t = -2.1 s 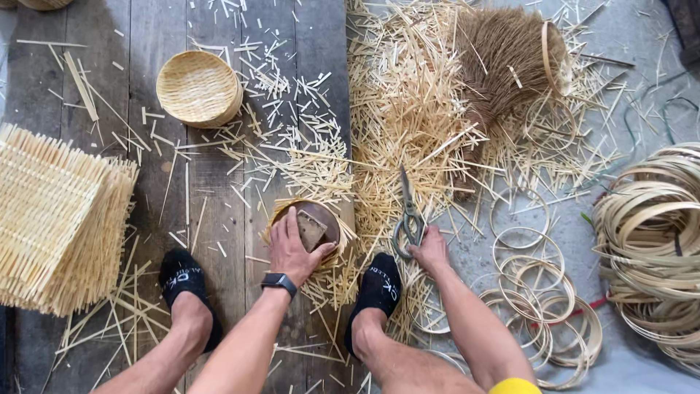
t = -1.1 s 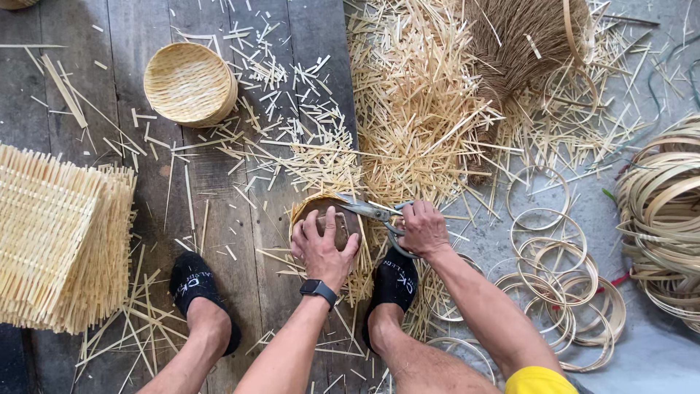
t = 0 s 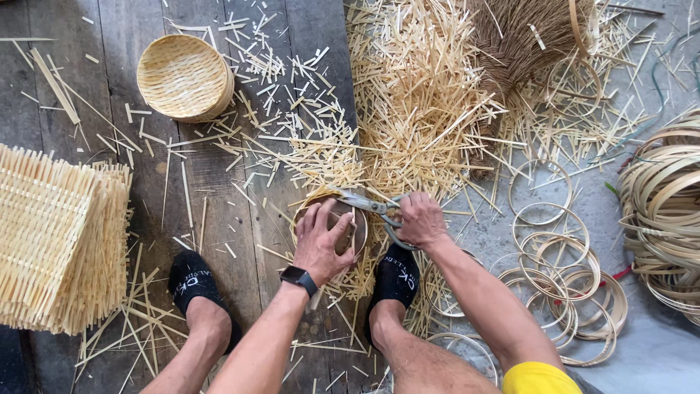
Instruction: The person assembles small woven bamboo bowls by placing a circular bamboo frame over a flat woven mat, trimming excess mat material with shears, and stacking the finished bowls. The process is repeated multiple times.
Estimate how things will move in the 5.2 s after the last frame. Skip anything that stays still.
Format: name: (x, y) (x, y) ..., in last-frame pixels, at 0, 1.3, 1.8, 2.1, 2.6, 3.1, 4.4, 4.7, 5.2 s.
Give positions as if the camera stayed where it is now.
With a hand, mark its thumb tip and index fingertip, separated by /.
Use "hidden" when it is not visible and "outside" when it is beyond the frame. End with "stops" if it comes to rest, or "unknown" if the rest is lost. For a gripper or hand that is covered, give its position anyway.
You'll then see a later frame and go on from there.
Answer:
metal shears: (381, 208) (381, 205) (384, 209) (377, 204) (379, 206) (382, 204) (435, 186) stops
round wooden mold with block handle: (337, 228) (341, 230) (338, 230) (342, 231) (341, 233) (334, 229) (344, 242) (344, 242) (339, 226)
small woven bamboo bowl: (330, 227) (331, 227) (329, 225) (333, 226) (333, 231) (329, 230) (345, 241) (345, 243) (340, 228)
left hand: (350, 251)/(348, 213) (341, 252)/(335, 204) (353, 248)/(340, 214) (349, 257)/(351, 220) (347, 254)/(336, 205) (343, 248)/(345, 209) (314, 246)/(311, 243) (314, 247)/(315, 246) (326, 251)/(328, 249)
right hand: (397, 212)/(407, 208) (404, 215)/(410, 203) (408, 208)/(414, 209) (393, 216)/(409, 201) (396, 216)/(406, 202) (398, 213)/(414, 211) (376, 240)/(374, 238) (376, 238)/(374, 237) (366, 241)/(364, 244)

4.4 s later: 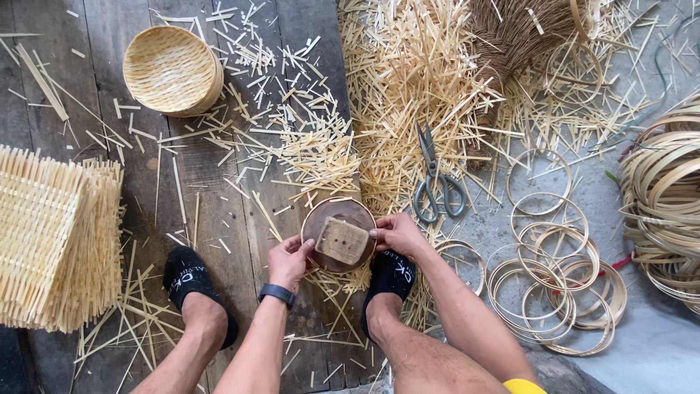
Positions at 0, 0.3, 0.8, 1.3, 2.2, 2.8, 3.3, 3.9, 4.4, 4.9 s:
round wooden mold with block handle: (340, 235) (340, 234) (334, 219) (348, 229) (369, 248) (369, 247) (344, 231) (308, 220) (308, 220) hidden
small woven bamboo bowl: (339, 234) (339, 236) (334, 221) (333, 212) (291, 215) (154, 65) (153, 52) stops
woven bamboo mat (bowl body): (33, 230) (33, 230) (33, 230) (33, 230) (33, 230) (33, 230) (33, 230) (16, 230) outside (304, 223)
left hand: (310, 239)/(307, 236) (309, 240)/(310, 239) (321, 244)/(323, 242) (326, 219)/(325, 205) (264, 245)/(291, 235) (179, 108)/(194, 111) (307, 198)/(313, 205) (79, 248)/(1, 233) outside (276, 246)/(247, 225)
right hand: (371, 233)/(370, 230) (372, 230)/(370, 229) (361, 234)/(359, 237) (337, 251)/(351, 224) (380, 268)/(372, 239) (379, 263)/(375, 232) (371, 231)/(345, 222) (361, 232)/(354, 235) (364, 226)/(356, 227) (345, 222)/(345, 210)

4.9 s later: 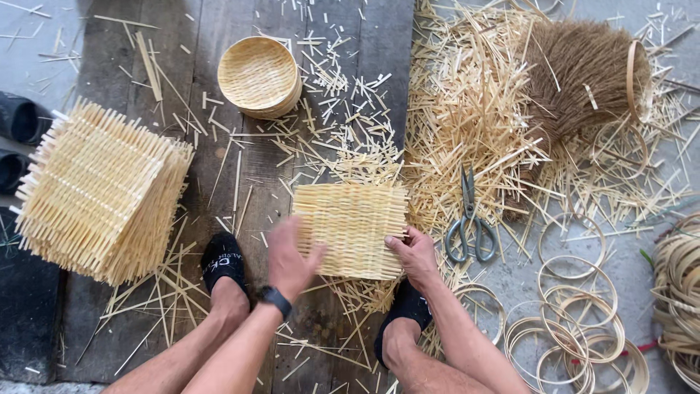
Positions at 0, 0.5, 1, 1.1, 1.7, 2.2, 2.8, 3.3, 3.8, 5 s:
woven bamboo mat (bowl body): (350, 231) (357, 221) (361, 213) stops
thin bamboo ring: (577, 291) (577, 291) (595, 260) (571, 239) (409, 268) (424, 211) (408, 366) (366, 236) (378, 279) (360, 212)
left hand: (317, 248)/(297, 222) (315, 231)/(305, 221) (299, 198)/(269, 183) (333, 201)/(319, 190) (346, 201)/(367, 204) (382, 253)/(403, 230) (363, 208)/(367, 275) (290, 184)/(320, 188) (341, 208)/(343, 227) (325, 208)/(320, 201)
right hand: (386, 239)/(387, 228) (420, 228)/(425, 222) (548, 263)/(549, 262) (548, 254)/(545, 248) (461, 279)/(464, 242) (379, 277)/(404, 268) (387, 268)/(397, 269) (461, 199)/(429, 209) (427, 209)/(427, 242) (400, 208)/(403, 198)

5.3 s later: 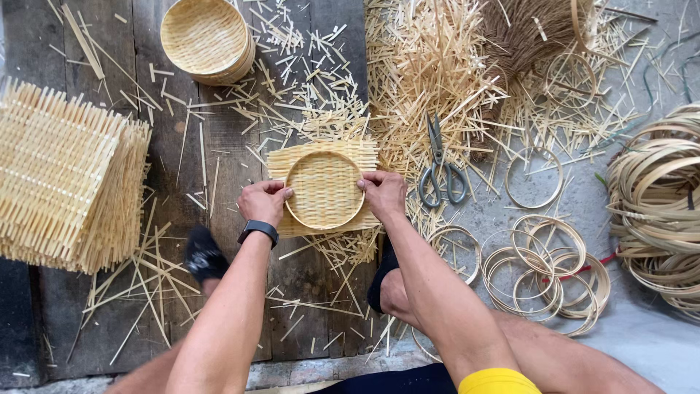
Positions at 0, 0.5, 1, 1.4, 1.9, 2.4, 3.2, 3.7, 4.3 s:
metal shears: (439, 164) (439, 164) (439, 164) (439, 164) (439, 164) (439, 164) (441, 170) (422, 189) (401, 182)
woven bamboo mat (bowl body): (324, 188) (324, 188) (324, 188) (336, 179) (333, 175) (335, 186) (347, 187) (352, 188) (351, 183)
left hand: (289, 190)/(282, 185) (290, 194)/(284, 189) (292, 196)/(285, 192) (331, 156)/(334, 147) (326, 152)/(328, 148) (335, 162)/(328, 154) (361, 210)/(320, 165) (357, 225)/(346, 164) (355, 216)/(335, 167)
right hand: (360, 182)/(362, 175) (361, 183)/(364, 177) (360, 185)/(363, 177) (322, 232)/(315, 172) (326, 188)/(330, 159) (350, 142)/(345, 146) (432, 204)/(450, 189) (419, 208)/(438, 197) (412, 195)/(422, 188)

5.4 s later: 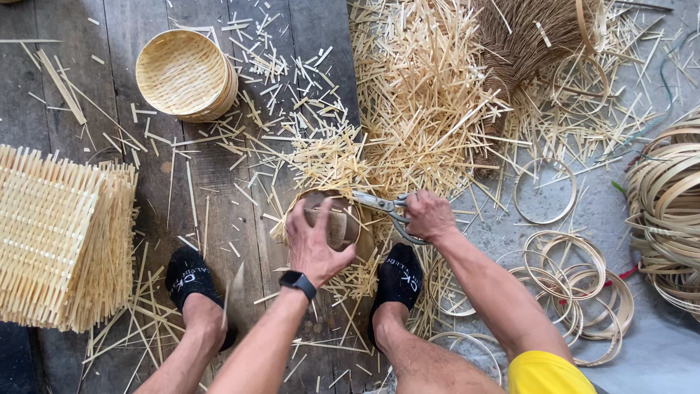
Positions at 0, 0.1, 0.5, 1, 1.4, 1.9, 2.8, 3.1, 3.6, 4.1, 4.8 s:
metal shears: (388, 207) (389, 207) (384, 207) (381, 205) (380, 204) (376, 206) (374, 206) (397, 195) (425, 179) stops
round wooden mold with block handle: (328, 223) (329, 224) (335, 228) (336, 231) (328, 224) (332, 227) (331, 228) (335, 228) (336, 244) stops
woven bamboo mat (bowl body): (324, 223) (325, 223) (329, 225) (330, 228) (324, 221) (328, 224) (328, 228) (329, 227) (337, 241) stops
left hand: (342, 251)/(328, 201) (352, 242)/(323, 199) (346, 253)/(342, 210) (340, 259)/(347, 215) (346, 238)/(307, 199) (338, 243)/(319, 197) (347, 250)/(344, 214) (346, 252)/(344, 213) (320, 206)/(317, 204) (330, 203)/(326, 198) (305, 241)/(304, 245)
right hand: (409, 207)/(415, 206) (405, 210)/(416, 204) (412, 214)/(417, 208) (399, 217)/(413, 205) (393, 216)/(411, 200) (396, 216)/(408, 203) (393, 213)/(404, 203) (410, 209)/(425, 201) (375, 225)/(378, 218) (366, 227)/(370, 223) (370, 239)/(374, 240)

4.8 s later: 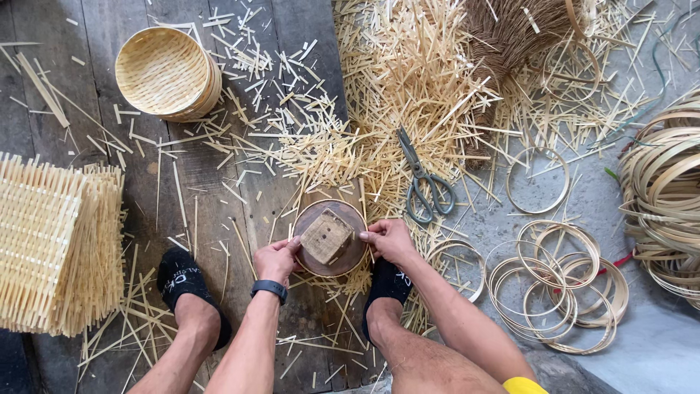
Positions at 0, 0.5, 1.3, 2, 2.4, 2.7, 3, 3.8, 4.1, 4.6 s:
round wooden mold with block handle: (328, 236) (327, 224) (353, 240) (423, 209) (421, 213) (420, 210) (421, 206) (300, 224) stops
woven bamboo mat (bowl body): (329, 238) (328, 225) (341, 221) (300, 218) (231, 131) (144, 62) (152, 59) (126, 67) stops
thin bamboo ring: (329, 238) (328, 225) (341, 221) (300, 218) (231, 131) (144, 62) (152, 59) (126, 67) stops
square woven bamboo mat: (31, 238) (31, 238) (31, 238) (31, 238) (31, 238) (31, 238) (31, 238) (31, 238) (36, 228) (153, 143)
left hand: (297, 239)/(297, 242) (316, 249)/(320, 245) (333, 224)/(331, 214) (273, 260)/(274, 228) (229, 175)/(236, 170) (167, 104)/(179, 99) (175, 106)/(187, 103) (264, 216)/(258, 204) (80, 241)/(8, 231) (161, 229)/(155, 213)
right hand: (361, 234)/(365, 235) (356, 234)/(359, 240) (344, 240)/(345, 241) (415, 217)/(438, 186) (416, 221)/(436, 196) (415, 221)/(433, 194) (416, 220)/(434, 192) (329, 218)/(328, 211) (359, 232)/(355, 233) (366, 216)/(349, 217)

